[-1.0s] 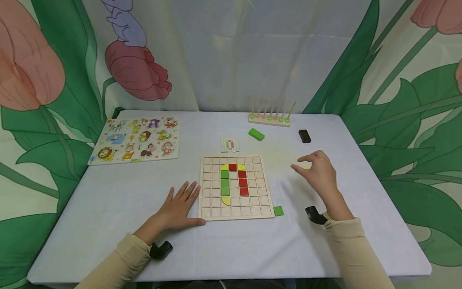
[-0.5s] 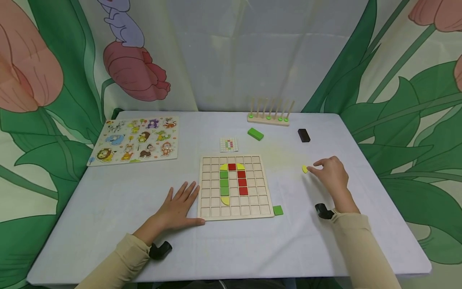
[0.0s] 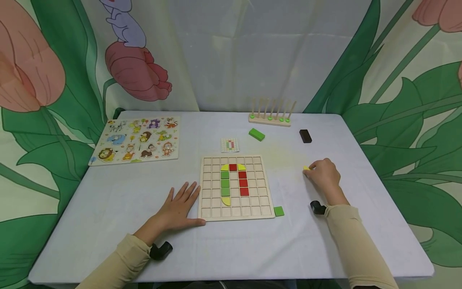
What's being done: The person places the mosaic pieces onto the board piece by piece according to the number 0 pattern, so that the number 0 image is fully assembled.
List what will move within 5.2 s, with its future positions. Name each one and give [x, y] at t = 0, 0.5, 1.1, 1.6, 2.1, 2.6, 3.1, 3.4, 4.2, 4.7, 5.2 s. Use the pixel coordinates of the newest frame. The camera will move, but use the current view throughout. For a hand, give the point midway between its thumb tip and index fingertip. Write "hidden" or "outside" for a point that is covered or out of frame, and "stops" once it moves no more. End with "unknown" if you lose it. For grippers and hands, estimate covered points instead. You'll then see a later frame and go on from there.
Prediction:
yellow quarter-circle mosaic piece: [306, 169] [303, 168] [257, 188] [247, 200] [246, 200] [245, 199] [246, 197] [246, 196] [246, 196] [247, 194] [247, 198]
right hand: [312, 172] [308, 171] [261, 190] [250, 202] [252, 206] [252, 206] [253, 202] [253, 201] [252, 199] stops

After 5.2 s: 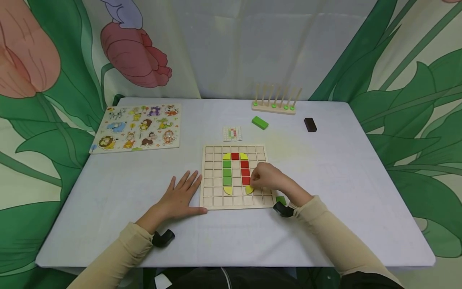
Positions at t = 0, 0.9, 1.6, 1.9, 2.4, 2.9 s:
right hand: [255, 187] [254, 189] [286, 200] stops

